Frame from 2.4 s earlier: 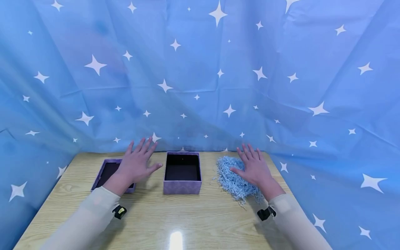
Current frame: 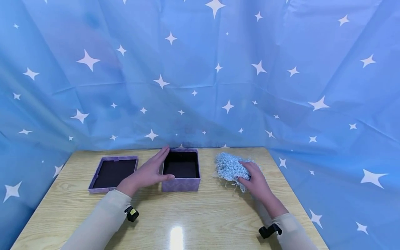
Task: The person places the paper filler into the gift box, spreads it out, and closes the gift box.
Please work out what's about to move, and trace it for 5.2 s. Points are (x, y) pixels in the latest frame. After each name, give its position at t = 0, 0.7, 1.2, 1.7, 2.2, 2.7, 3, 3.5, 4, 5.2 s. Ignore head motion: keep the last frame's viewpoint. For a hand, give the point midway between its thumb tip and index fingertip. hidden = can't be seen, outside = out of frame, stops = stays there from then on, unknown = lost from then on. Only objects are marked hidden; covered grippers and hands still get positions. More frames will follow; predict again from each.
light blue shredded paper filler: (232, 169) (228, 165) (217, 163) (202, 160) (193, 160) (194, 160) (195, 162) (198, 164) (190, 159) (195, 164)
right hand: (243, 170) (239, 161) (226, 157) (208, 153) (189, 156) (188, 160) (199, 157) (206, 160) (199, 152) (210, 160)

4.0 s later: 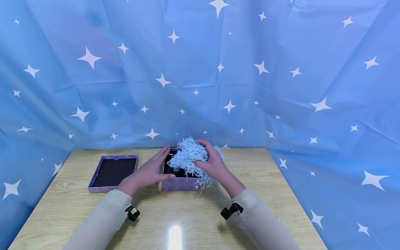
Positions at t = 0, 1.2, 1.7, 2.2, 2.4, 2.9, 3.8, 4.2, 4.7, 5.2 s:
light blue shredded paper filler: (191, 159) (196, 163) (195, 164) (195, 163) (192, 165) (182, 166) (183, 166) (182, 166) (177, 168) (174, 169)
right hand: (200, 152) (211, 160) (207, 164) (209, 161) (205, 160) (186, 164) (193, 164) (188, 166) (179, 168) (178, 169)

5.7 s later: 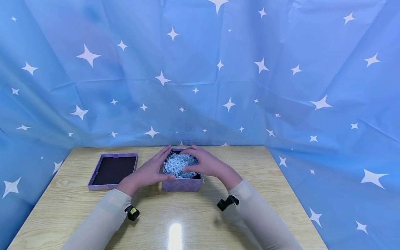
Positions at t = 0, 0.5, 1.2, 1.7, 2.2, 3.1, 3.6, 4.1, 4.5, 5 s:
right hand: (186, 161) (206, 173) (207, 177) (193, 167) (184, 170) (181, 169) (182, 167) (178, 167) (176, 168) (183, 168)

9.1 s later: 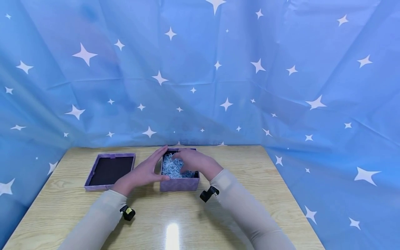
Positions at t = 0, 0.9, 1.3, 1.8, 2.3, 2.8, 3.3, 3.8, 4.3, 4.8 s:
right hand: (180, 167) (180, 166) (180, 169) (174, 166) (172, 165) (172, 168) (173, 171) (175, 169) (181, 167) (183, 170)

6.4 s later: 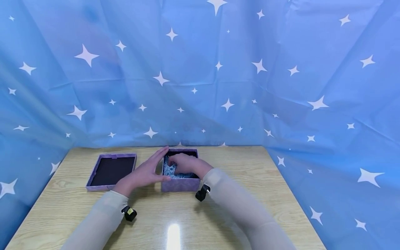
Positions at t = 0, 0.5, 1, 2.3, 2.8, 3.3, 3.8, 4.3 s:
right hand: (176, 170) (174, 167) (172, 168) (181, 170) (182, 166) (186, 165) (181, 167) (176, 167)

